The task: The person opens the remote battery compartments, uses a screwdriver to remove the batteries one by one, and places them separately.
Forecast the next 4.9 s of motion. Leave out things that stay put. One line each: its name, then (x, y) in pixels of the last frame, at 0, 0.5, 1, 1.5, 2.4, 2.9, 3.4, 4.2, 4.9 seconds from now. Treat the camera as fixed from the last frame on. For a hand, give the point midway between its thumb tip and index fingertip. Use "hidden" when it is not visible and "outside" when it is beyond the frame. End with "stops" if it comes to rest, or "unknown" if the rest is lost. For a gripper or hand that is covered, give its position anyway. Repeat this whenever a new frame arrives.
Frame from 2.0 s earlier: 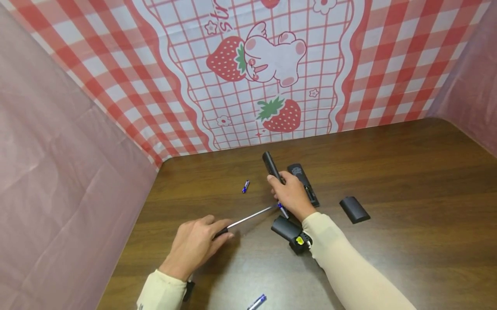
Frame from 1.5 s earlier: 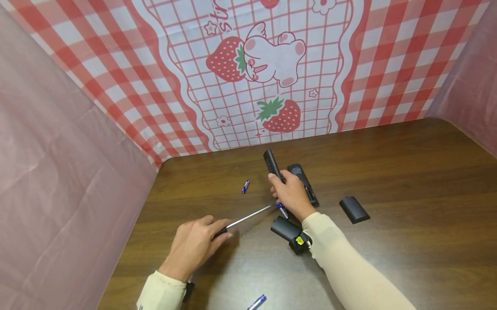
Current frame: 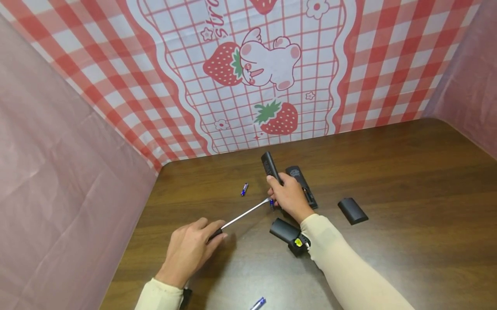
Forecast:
screwdriver with black and yellow handle: (229, 223) (227, 223) (222, 223) (216, 222) (208, 219) (203, 215) (202, 213) (201, 208) (205, 207)
left hand: (230, 229) (229, 227) (224, 227) (218, 227) (212, 223) (207, 218) (207, 215) (207, 210) (211, 208)

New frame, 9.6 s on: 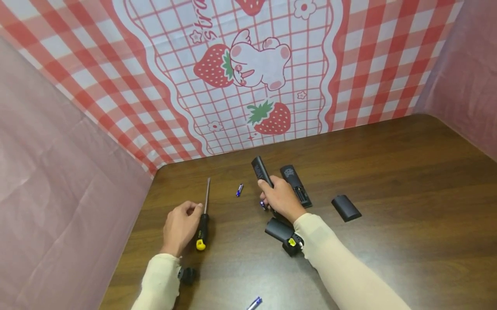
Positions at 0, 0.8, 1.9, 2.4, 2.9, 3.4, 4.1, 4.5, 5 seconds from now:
black remote control: (267, 183) (267, 183) (265, 183) (263, 183) (264, 182) (262, 182) (260, 181) (259, 183) (256, 186)
left hand: (207, 206) (227, 207) (244, 200) stops
right hand: (265, 184) (265, 184) (263, 185) (261, 185) (262, 183) (261, 183) (260, 175) (260, 176) (257, 181)

